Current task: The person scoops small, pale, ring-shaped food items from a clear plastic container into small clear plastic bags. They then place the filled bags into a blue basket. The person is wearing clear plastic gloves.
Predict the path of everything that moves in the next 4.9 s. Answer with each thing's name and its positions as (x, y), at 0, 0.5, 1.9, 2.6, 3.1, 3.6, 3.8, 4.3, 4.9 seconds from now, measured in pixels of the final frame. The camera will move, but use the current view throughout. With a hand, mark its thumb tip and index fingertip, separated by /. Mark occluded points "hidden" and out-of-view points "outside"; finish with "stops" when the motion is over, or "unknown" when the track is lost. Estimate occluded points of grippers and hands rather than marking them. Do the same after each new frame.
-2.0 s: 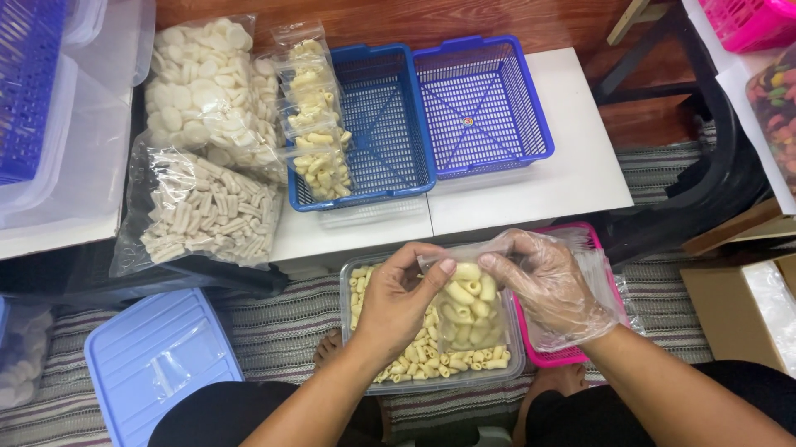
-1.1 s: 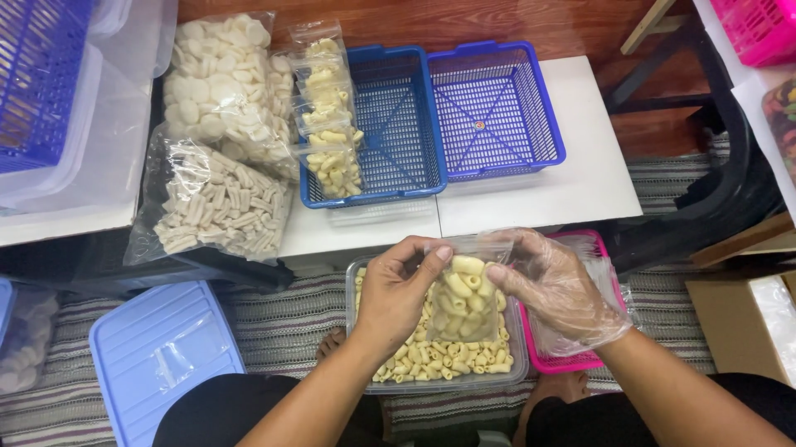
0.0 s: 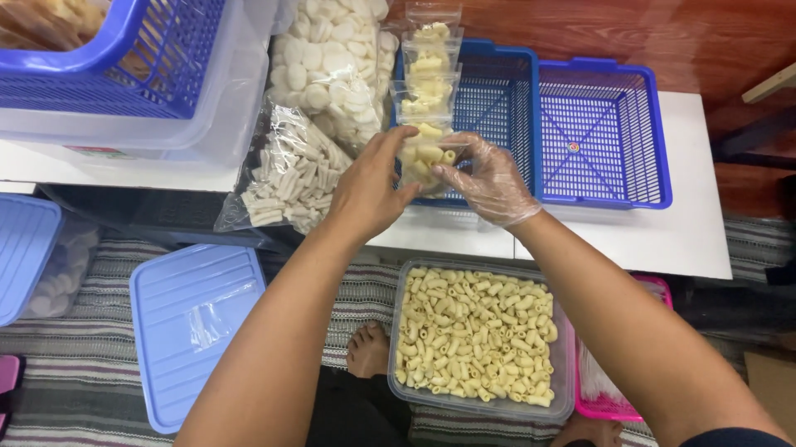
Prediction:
small clear zip bag filled with macaroni: (427, 165) (427, 180) (433, 190) (426, 188) (424, 190) (421, 191) (420, 192) (419, 191) (439, 198)
left hand: (414, 190)/(413, 130) (411, 184)/(420, 159) (421, 200)/(421, 175) (421, 200)/(413, 170) (416, 200)/(406, 180) (413, 204)/(400, 173) (412, 206)/(401, 167) (407, 209)/(391, 160) (409, 222)/(394, 175)
right hand: (429, 170)/(434, 143) (468, 161)/(465, 120) (425, 178)/(458, 116) (449, 180)/(452, 127) (450, 193)/(459, 147) (418, 178)/(432, 132) (416, 178)/(433, 150) (440, 196)/(448, 150) (463, 219)/(462, 196)

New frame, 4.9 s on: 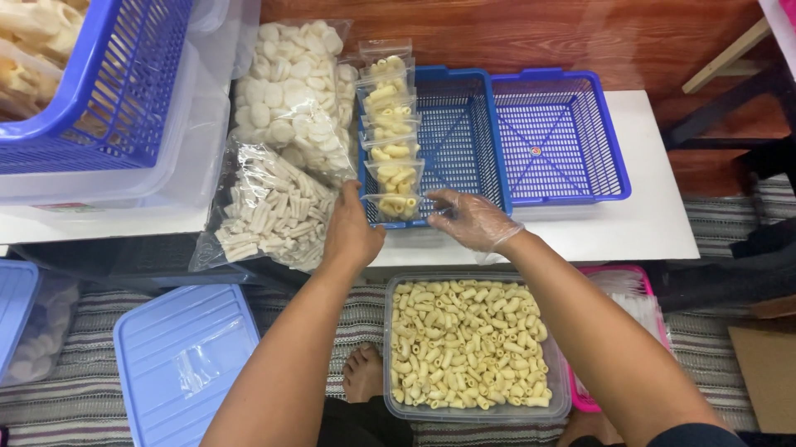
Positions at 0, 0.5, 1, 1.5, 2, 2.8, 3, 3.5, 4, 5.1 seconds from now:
small clear zip bag with white dot: hidden hidden hidden hidden hidden (598, 328) (577, 323) (560, 347) (563, 343) (567, 365)
left hand: (377, 229)/(357, 186) (384, 237)/(356, 210) (535, 348)/(509, 327) (528, 367)/(508, 345) (518, 361)/(498, 341) (577, 344)/(530, 291) (559, 305)/(552, 301) (552, 323)/(549, 316) (556, 318)/(553, 318) (596, 408)/(591, 357)
right hand: (428, 220)/(426, 198) (442, 224)/(439, 208) (585, 295)/(599, 303) (574, 344)/(582, 344) (579, 336)/(583, 340) (634, 332)/(624, 329) (604, 333)/(596, 322) (587, 307)/(587, 290) (594, 307)/(594, 301) (576, 380)/(549, 362)

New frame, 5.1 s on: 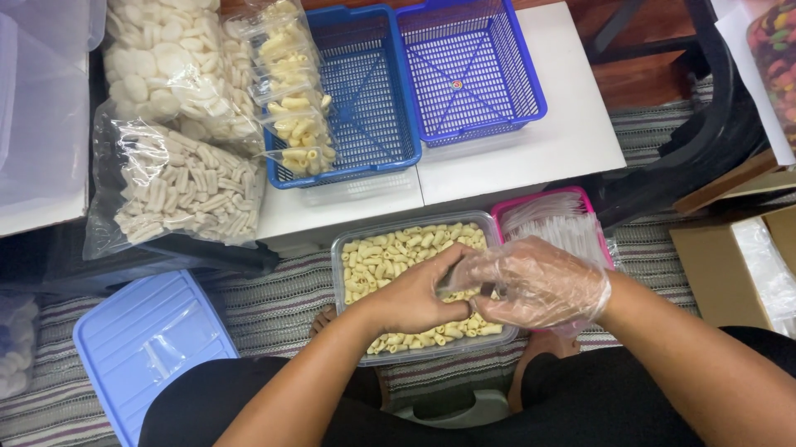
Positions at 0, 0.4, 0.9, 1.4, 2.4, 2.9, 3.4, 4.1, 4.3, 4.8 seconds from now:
small clear zip bag with white dot: (463, 283) (464, 291) (446, 276) (406, 237) (412, 244) (431, 267) (434, 273) (438, 278) (436, 281) (419, 266)
handful of pale macaroni pieces: hidden hidden hidden hidden (480, 260) (457, 258) (447, 271) hidden hidden hidden
left hand: (482, 316)/(484, 272) (466, 325)/(481, 278) (461, 309)/(467, 261) (422, 263)/(426, 225) (425, 274)/(433, 233) (441, 292)/(458, 255) (447, 300)/(462, 265) (449, 307)/(475, 266) (449, 311)/(468, 277) (451, 289)/(461, 233)
right hand: (473, 296)/(453, 285) (487, 306)/(475, 303) (474, 301)/(445, 299) (474, 306)/(441, 267) (472, 283)/(463, 274) (482, 272)/(463, 253) (492, 280)/(467, 258) (470, 272)/(450, 227) (441, 277)/(435, 249) (459, 276)/(468, 255)

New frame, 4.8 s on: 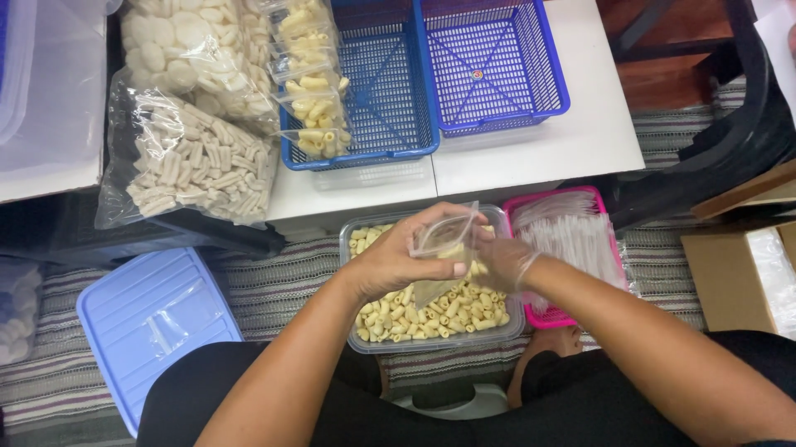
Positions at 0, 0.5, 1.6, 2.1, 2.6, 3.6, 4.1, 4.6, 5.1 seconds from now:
small clear zip bag with white dot: (442, 255) (440, 256) (457, 254) (458, 265) (455, 268) (438, 277) (436, 262) (430, 258) (438, 250)
handful of pale macaroni pieces: hidden hidden (520, 242) (495, 245) (472, 257) (445, 257) hidden hidden hidden
left hand: (474, 280)/(485, 223) (468, 271)/(479, 222) (465, 282)/(487, 237) (468, 291)/(495, 248) (470, 294)/(497, 235) (473, 281)/(486, 244) (468, 281)/(480, 233) (465, 274)/(479, 225) (461, 267)/(474, 223)
right hand: (469, 269)/(480, 249) (465, 319)/(459, 297) (496, 254)/(484, 240) (479, 269)/(456, 245) (481, 253)/(466, 236) (475, 251)/(454, 243) (440, 280)/(444, 283) (468, 299)/(473, 305) (473, 301)/(474, 287)

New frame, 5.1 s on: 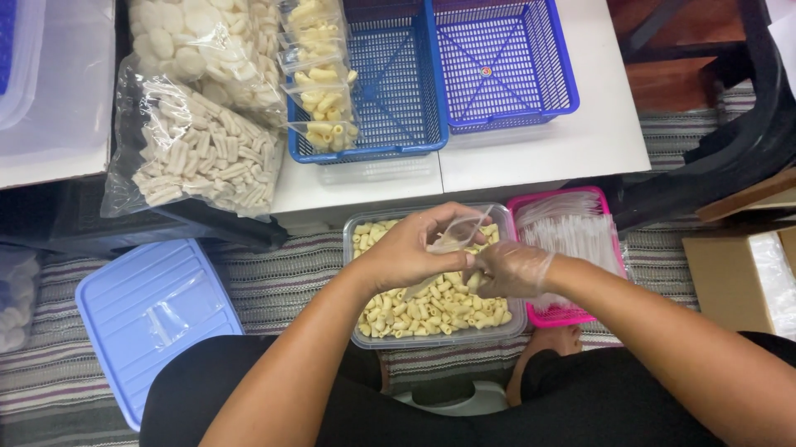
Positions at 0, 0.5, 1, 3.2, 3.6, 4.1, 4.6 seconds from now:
small clear zip bag with white dot: (450, 246) (464, 255) (469, 262) (471, 270) (471, 274) (467, 274) (453, 285)
handful of pale macaroni pieces: (475, 278) (516, 255) (515, 256) (490, 257) (485, 260) (489, 253) hidden
left hand: (474, 262)/(487, 219) (473, 279)/(486, 237) (477, 288)/(496, 243) (486, 299)/(515, 243) (493, 307)/(519, 254) (488, 307)/(514, 260) (488, 248)/(507, 247)
right hand: (479, 299)/(480, 284) (532, 274)/(499, 266) (524, 278)/(499, 255) (522, 264)/(488, 240) (491, 274)/(462, 244) (499, 256)/(481, 222) (503, 252)/(495, 232)

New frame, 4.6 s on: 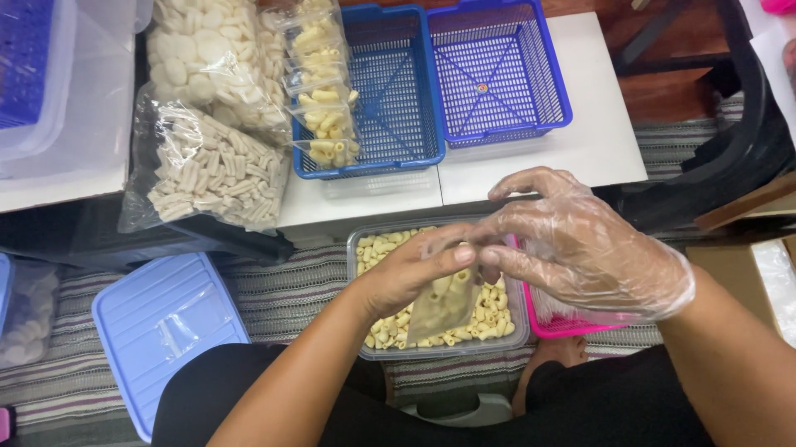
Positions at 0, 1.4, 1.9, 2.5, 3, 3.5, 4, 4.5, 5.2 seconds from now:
small clear zip bag with white dot: (444, 292) (482, 251) (485, 259) (487, 255) (490, 258) (484, 266) (488, 259) (488, 263) (463, 283)
left hand: (475, 256)/(497, 255) (490, 294)/(502, 256) (496, 305)/(506, 267) (509, 302)/(515, 265) (509, 306)/(509, 279) (512, 309)/(504, 283) (511, 301)/(509, 271) (510, 302)/(509, 273) (504, 286)/(526, 271)
right hand: (490, 259)/(483, 241) (511, 269)/(493, 227) (512, 265)/(490, 240) (509, 271)/(495, 238) (512, 266)/(505, 244) (512, 266)/(504, 219) (522, 250)/(497, 245) (519, 257)/(491, 245) (488, 291)/(457, 260)

